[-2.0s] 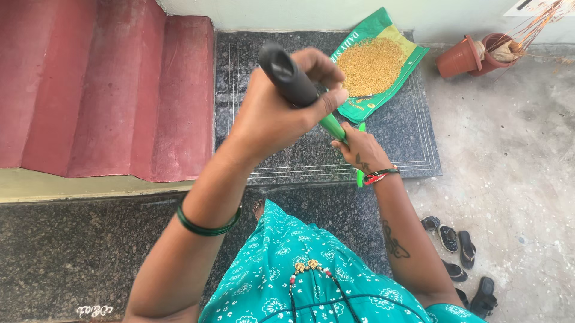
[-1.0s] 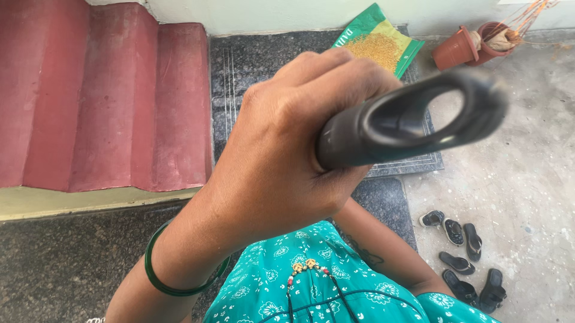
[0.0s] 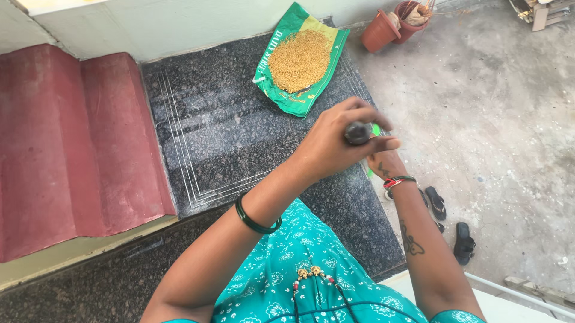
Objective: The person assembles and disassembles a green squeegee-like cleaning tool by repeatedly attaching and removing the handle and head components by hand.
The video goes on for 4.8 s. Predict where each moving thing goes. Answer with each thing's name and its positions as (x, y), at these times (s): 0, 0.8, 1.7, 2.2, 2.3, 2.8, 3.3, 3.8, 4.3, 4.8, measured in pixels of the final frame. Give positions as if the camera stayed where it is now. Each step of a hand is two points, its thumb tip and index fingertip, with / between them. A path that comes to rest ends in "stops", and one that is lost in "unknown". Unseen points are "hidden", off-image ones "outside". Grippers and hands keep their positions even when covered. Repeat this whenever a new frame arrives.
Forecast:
green broom with black-tipped handle: (367, 136) (353, 152) (320, 115) (344, 170) (354, 166) (387, 141) (407, 139) (447, 119) (385, 123) (409, 146)
left hand: (394, 149)/(385, 130) (397, 136)/(384, 121) (481, 124)/(506, 72) (420, 196)/(429, 185) (428, 193)/(440, 180) (443, 176)/(450, 166) (428, 167)/(442, 154) (510, 104)/(535, 71) (472, 99)/(490, 58) (433, 138)/(448, 120)
right hand: (365, 150)/(361, 136) (348, 157)/(348, 153) (287, 131)/(291, 121) (321, 176)/(324, 169) (332, 171)/(336, 166) (366, 142)/(367, 138) (392, 146)/(394, 140) (406, 117)/(406, 109) (347, 142)/(344, 130) (401, 162)/(398, 148)

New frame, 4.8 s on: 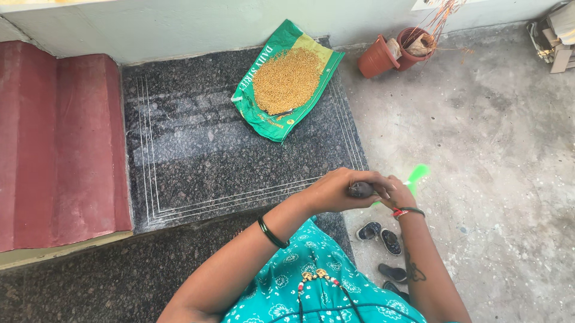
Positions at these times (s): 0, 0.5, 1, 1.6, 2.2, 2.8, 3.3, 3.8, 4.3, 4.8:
green broom with black-tipped handle: (376, 189) (366, 158) (394, 174) (327, 161) (223, 149) (193, 103) (205, 89) (224, 75) (224, 85) (204, 88)
left hand: (378, 201)/(396, 184) (537, 223)/(572, 171) (434, 184)/(442, 151) (342, 161)/(325, 125) (197, 113)/(183, 100) (179, 97)/(164, 99) (201, 83)/(188, 80) (235, 60)/(227, 62) (233, 42)/(233, 57) (209, 9)/(204, 24)
right hand: (377, 198)/(376, 183) (343, 157)/(346, 152) (369, 169)/(376, 150) (321, 170)/(326, 166) (238, 168)/(237, 155) (217, 118)/(205, 110) (215, 94)/(213, 102) (236, 95)/(222, 91) (236, 109)/(225, 111) (192, 97)/(197, 113)

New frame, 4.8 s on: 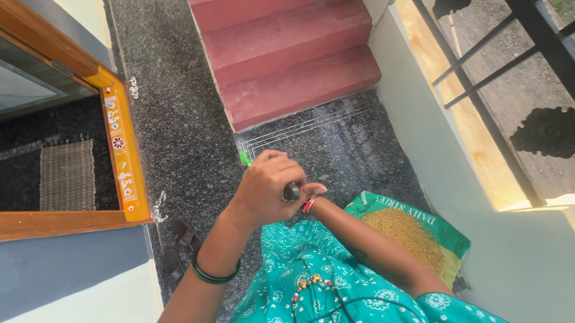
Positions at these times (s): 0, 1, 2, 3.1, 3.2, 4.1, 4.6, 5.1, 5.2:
green broom with black-tipped handle: (280, 182) (287, 189) (277, 199) (311, 182) (305, 178) (340, 172) (354, 166) (343, 155) (340, 155)
left hand: (316, 191)/(298, 190) (295, 199)/(301, 193) (286, 190)/(292, 184) (313, 207)/(319, 198) (309, 207)/(312, 199) (336, 175)/(343, 162) (358, 183)/(360, 175) (354, 178)/(352, 168) (352, 180)/(350, 171)
right hand: (294, 163)/(282, 170) (294, 196)/(284, 190) (282, 214)/(272, 202) (317, 189)/(313, 177) (307, 200)/(302, 186) (338, 181)/(336, 168) (355, 170)/(352, 164) (343, 157)/(334, 149) (341, 158)/(330, 151)

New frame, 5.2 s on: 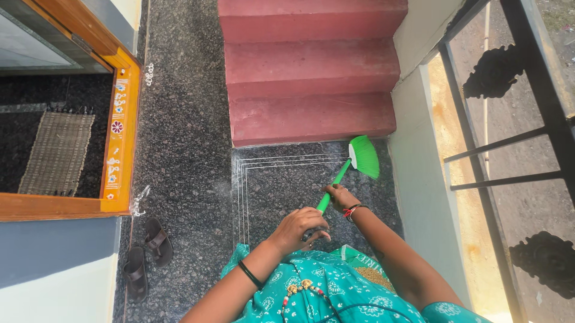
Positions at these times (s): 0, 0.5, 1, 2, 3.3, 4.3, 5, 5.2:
green broom with black-tipped handle: (325, 201) (288, 189) (299, 220) (293, 199) (334, 230) (224, 213) (282, 217) (279, 226)
left hand: (324, 238)/(325, 228) (314, 234)/(308, 226) outside (313, 249)/(316, 243) (334, 271)/(338, 268) (273, 259)/(279, 251) (274, 246)/(282, 238) (274, 267)/(280, 263)
right hand: (329, 198)/(320, 188) (288, 193)/(283, 192) (298, 220)/(298, 211) (293, 213)/(286, 198) (339, 241)/(333, 224) (234, 225)/(222, 206) (293, 227)/(283, 217) (283, 238)/(277, 236)

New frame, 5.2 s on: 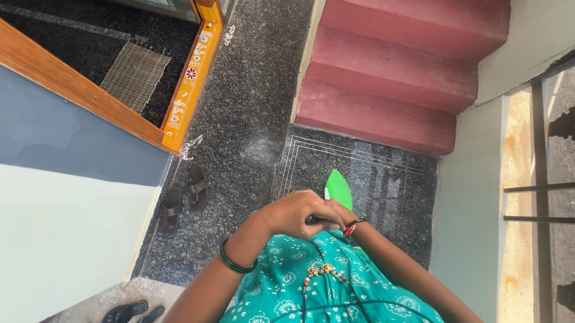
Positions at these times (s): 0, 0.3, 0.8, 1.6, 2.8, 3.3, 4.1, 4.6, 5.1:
green broom with black-tipped handle: (325, 205) (298, 183) (295, 177) (288, 167) (313, 164) (323, 141) (308, 172) (312, 143) (301, 196)
left hand: (332, 232)/(338, 230) (319, 206)/(329, 198) (355, 224)/(374, 183) (321, 166)/(322, 164) (350, 151)/(346, 128) (355, 160)/(361, 138) (348, 159)/(346, 141) (368, 149)/(378, 107) (385, 158)/(382, 130)
right hand: (316, 220)/(310, 217) (285, 185)/(276, 178) (314, 176)/(305, 167) (289, 165)/(277, 161) (324, 146)/(317, 137) (319, 147)/(314, 142) (314, 158)/(308, 153) (328, 122)/(322, 112) (339, 139)/(316, 136)

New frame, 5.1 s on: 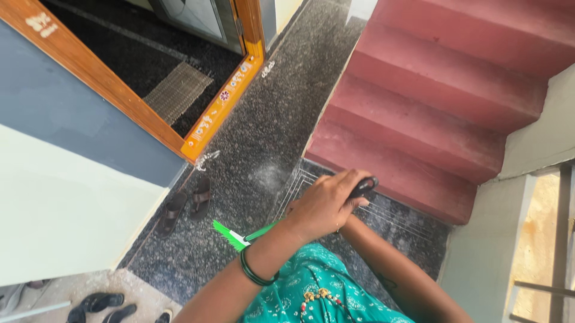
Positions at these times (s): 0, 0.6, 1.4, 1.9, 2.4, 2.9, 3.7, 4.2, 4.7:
green broom with black-tipped handle: (287, 220) (327, 180) (311, 204) (312, 192) (325, 218) (345, 212) (388, 237) (345, 202) (384, 217)
left hand: (367, 201)/(369, 175) (363, 218)/(378, 198) (354, 215)/(357, 205) (362, 235)/(373, 219) (375, 216)/(382, 209) (396, 273)/(428, 268) (397, 232)/(397, 231) (396, 239)/(404, 219) (424, 243)/(447, 225)
right hand: (338, 177)/(318, 169) (327, 184)/(325, 178) (329, 190)/(323, 190) (314, 203)/(311, 194) (317, 208)/(318, 193) (330, 226)/(330, 216) (380, 244)/(383, 235) (358, 210)/(349, 201) (383, 224)/(387, 213)

